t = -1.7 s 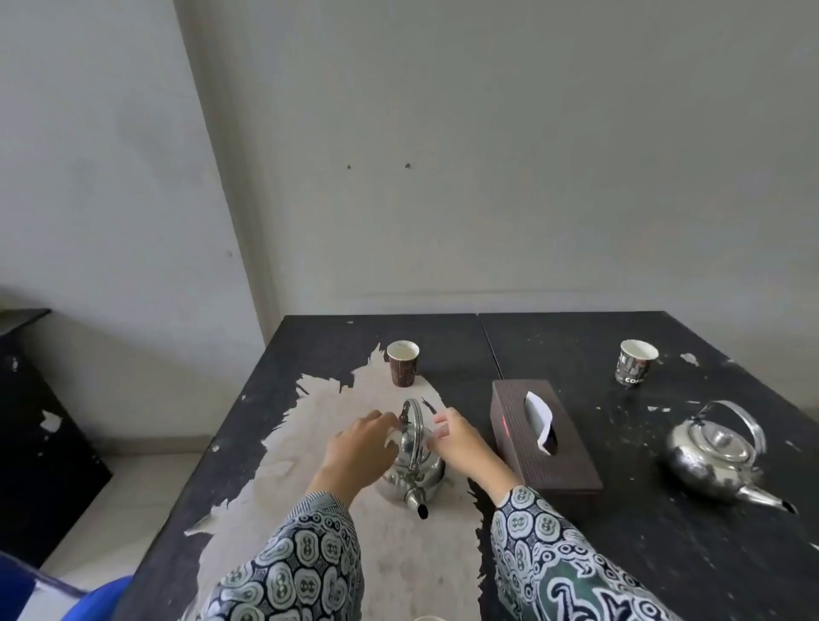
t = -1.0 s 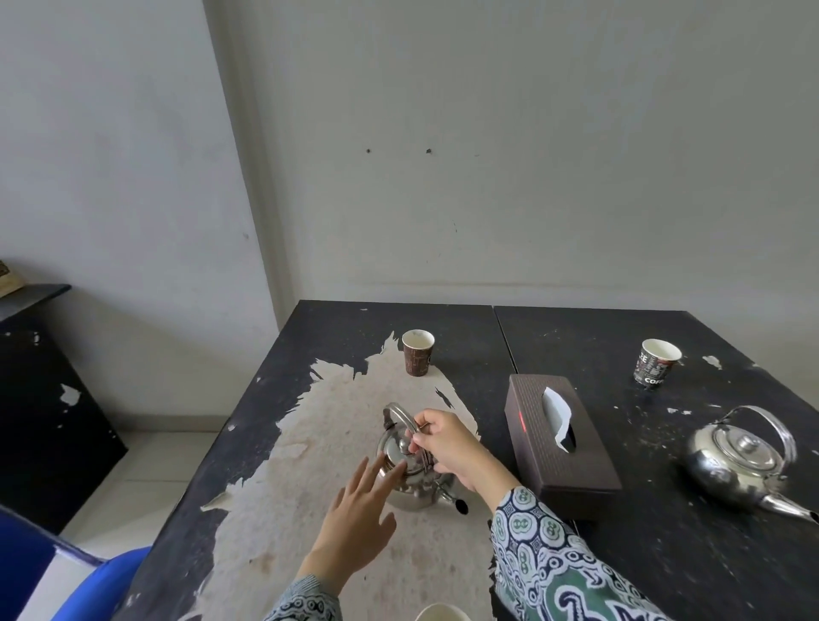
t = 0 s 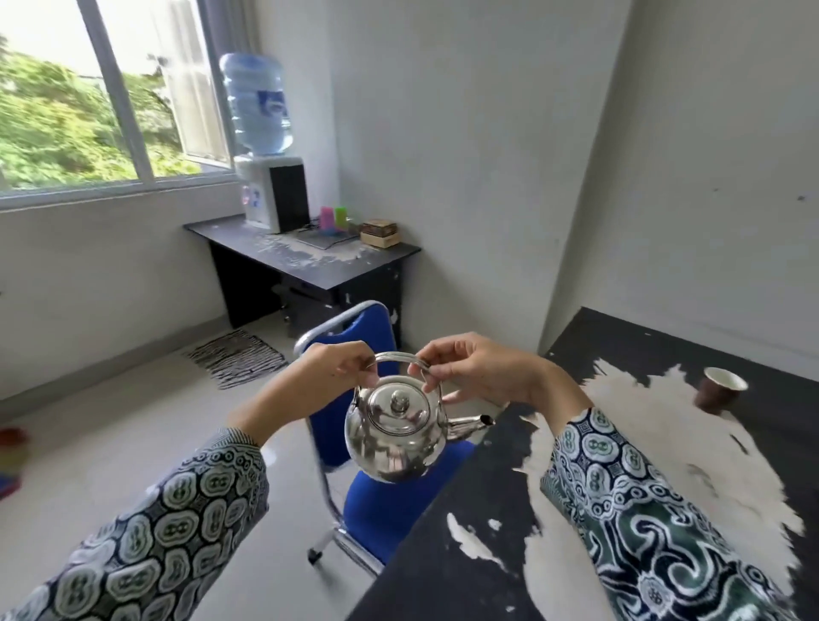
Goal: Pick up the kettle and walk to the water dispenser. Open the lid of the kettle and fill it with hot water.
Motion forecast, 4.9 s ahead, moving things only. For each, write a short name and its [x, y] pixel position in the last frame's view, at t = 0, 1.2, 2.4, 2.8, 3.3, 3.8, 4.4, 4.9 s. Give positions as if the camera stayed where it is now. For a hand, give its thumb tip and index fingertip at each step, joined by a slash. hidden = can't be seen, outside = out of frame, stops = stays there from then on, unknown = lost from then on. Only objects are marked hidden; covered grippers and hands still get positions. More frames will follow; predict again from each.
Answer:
stainless steel kettle: [397, 431] [151, 267] [185, 202] [211, 205] [225, 211] [227, 218] stops
round steel kettle lid: [398, 406] [148, 251] [183, 194] [210, 197] [224, 204] [226, 210] stops
left hand: [381, 379]/[375, 377] [142, 241]/[136, 246] [183, 194]/[183, 192] [209, 197]/[211, 197] [224, 203]/[227, 204] [229, 208]/[234, 211] stops
right hand: [424, 376]/[409, 376] [163, 237]/[157, 232] [192, 191]/[189, 186] [218, 196]/[215, 192] [231, 204]/[230, 202] [236, 206]/[236, 211] [222, 213]/[232, 215] [225, 213]/[232, 217]

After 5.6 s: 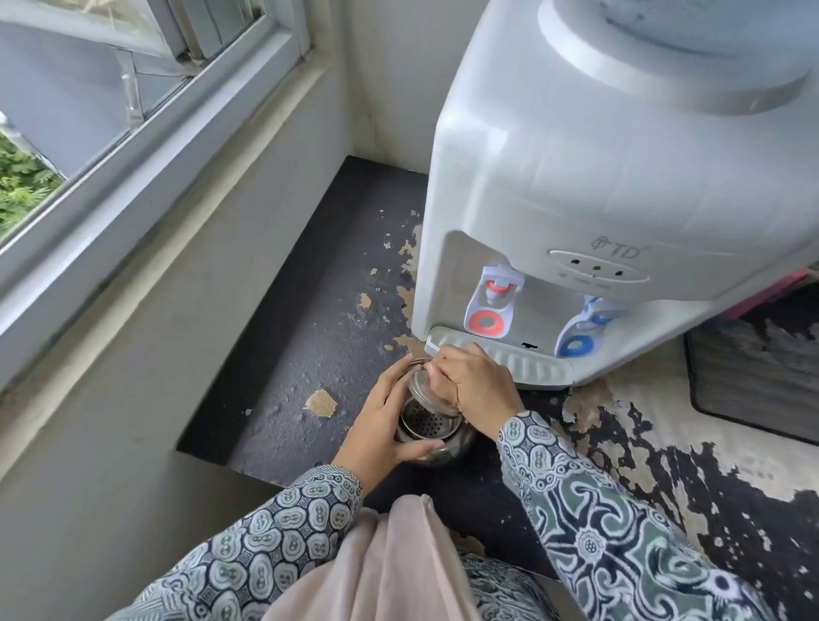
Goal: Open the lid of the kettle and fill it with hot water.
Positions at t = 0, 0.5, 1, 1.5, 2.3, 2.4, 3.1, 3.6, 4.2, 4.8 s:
stainless steel kettle: [433, 423] [437, 409] [437, 412] [445, 404] [470, 416] [475, 409] [462, 363] [470, 360] stops
round steel kettle lid: [433, 389] [559, 433] [567, 441] stops
left hand: [449, 439]/[424, 361] [452, 431]/[422, 359] [445, 471]/[433, 370] [436, 392]/[428, 346] [460, 383]/[436, 361] [478, 401]/[461, 366] [481, 403]/[432, 316] [496, 400]/[444, 315] stops
right hand: [426, 362]/[436, 381] [552, 433]/[560, 431] [503, 407]/[503, 386] [487, 352]/[490, 355] [503, 415]/[508, 396] [514, 400]/[513, 379] [514, 338]/[508, 319] [502, 351]/[495, 343] [489, 340]/[507, 359] [496, 339]/[508, 359]

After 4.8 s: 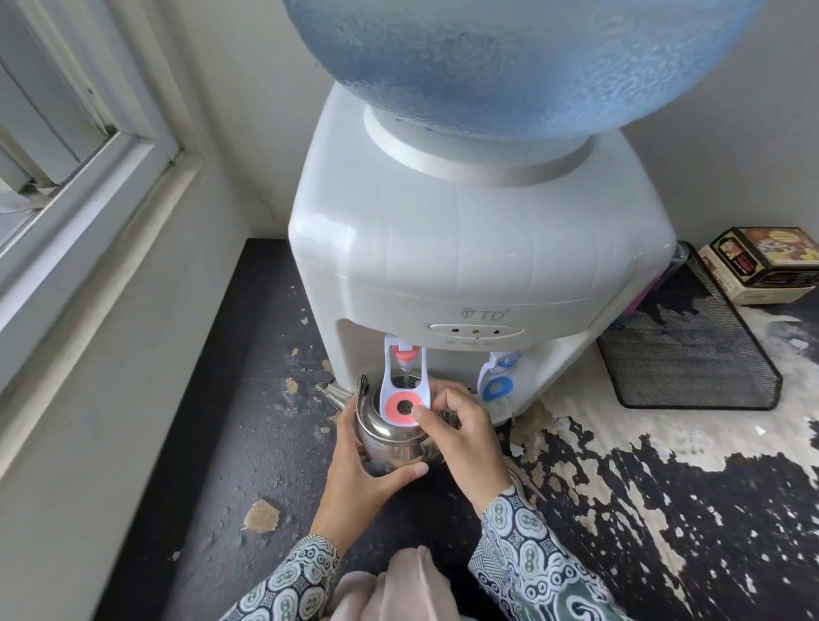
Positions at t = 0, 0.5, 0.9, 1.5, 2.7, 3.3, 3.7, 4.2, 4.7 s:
red hot water tap lever: [404, 407] [412, 411] [413, 409] [414, 394] [416, 397] [418, 398] [417, 406] [409, 400] [409, 386]
right hand: [414, 410]/[432, 426] [424, 413]/[438, 433] [427, 405]/[427, 431] [443, 384]/[426, 403] [429, 384]/[441, 420] [434, 388]/[453, 413] [428, 398]/[446, 416] [418, 399]/[439, 415] [419, 382]/[432, 393]

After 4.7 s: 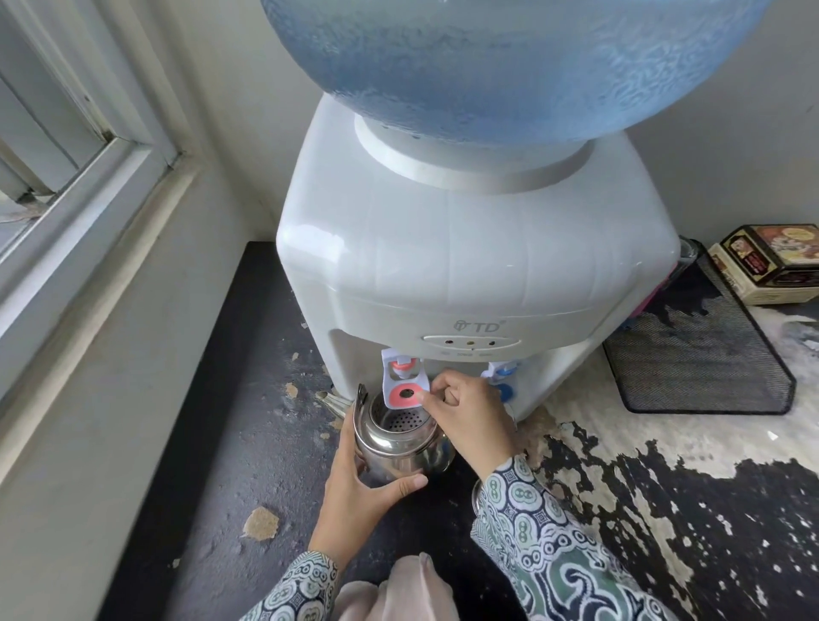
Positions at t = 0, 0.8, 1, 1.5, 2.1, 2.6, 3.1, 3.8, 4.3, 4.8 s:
stainless steel kettle: [401, 438] [408, 466] [402, 492] [398, 512] [397, 520] [386, 524] [386, 521] [388, 518] [391, 522] [429, 539]
round steel kettle lid: [479, 498] [479, 498] [479, 498] [489, 513] [498, 527] [391, 523] [388, 522] [390, 511] [389, 530] [438, 551]
left hand: [431, 482]/[365, 394] [431, 534]/[373, 425] [430, 565]/[370, 454] [419, 585]/[353, 478] [415, 594]/[351, 480] [412, 592]/[353, 483] [412, 591]/[354, 484] [406, 589]/[355, 483] [389, 581]/[345, 484] [405, 492]/[421, 477]
right hand: [417, 390]/[430, 401] [444, 452]/[451, 411] [439, 473]/[446, 430] [460, 494]/[462, 467] [494, 512]/[492, 496] [394, 518]/[388, 490] [386, 506]/[373, 480] [428, 614]/[384, 510] [403, 507]/[401, 494] [445, 517]/[456, 529]

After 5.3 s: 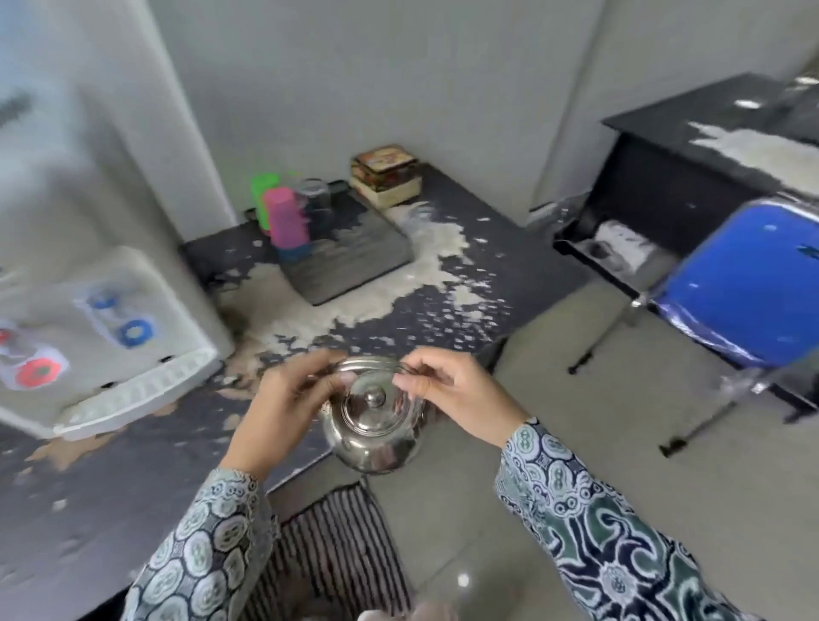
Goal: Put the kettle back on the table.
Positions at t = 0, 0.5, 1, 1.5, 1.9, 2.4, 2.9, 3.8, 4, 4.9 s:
stainless steel kettle: [374, 419] [740, 417] outside outside outside outside outside outside outside outside
round steel kettle lid: [374, 398] [747, 398] outside outside outside outside outside outside outside outside
left hand: [352, 378]/[362, 364] [794, 369]/[788, 367] outside outside outside outside outside outside outside outside
right hand: [395, 377]/[401, 388] [816, 380]/[795, 380] outside outside outside outside outside outside outside outside

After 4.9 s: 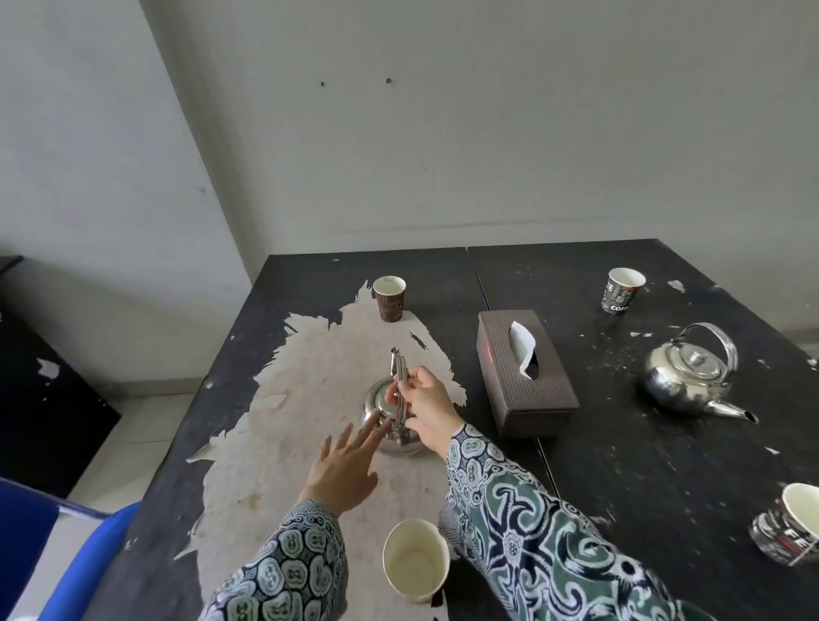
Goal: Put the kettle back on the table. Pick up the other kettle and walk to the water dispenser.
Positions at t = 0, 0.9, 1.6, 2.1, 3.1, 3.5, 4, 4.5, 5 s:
stainless steel kettle: [398, 416] [404, 399] [404, 399] [404, 399] [404, 399] [404, 399] [404, 399] hidden hidden
stainless steel kettle: [686, 376] [686, 376] [682, 377] [655, 375] [596, 419] [398, 584] outside outside hidden
round steel kettle lid: [395, 401] hidden [401, 383] [401, 383] [401, 383] [401, 383] [401, 383] hidden hidden
left hand: [375, 468]/[388, 410] [435, 377]/[448, 356] [667, 428]/[659, 399] [743, 392]/[717, 361] [741, 357]/[733, 365] outside unknown
right hand: [401, 382]/[393, 378] [520, 394]/[509, 404] [792, 376]/[777, 371] [739, 353]/[722, 351] [734, 330]/[716, 348] [448, 549]/[450, 560] unknown

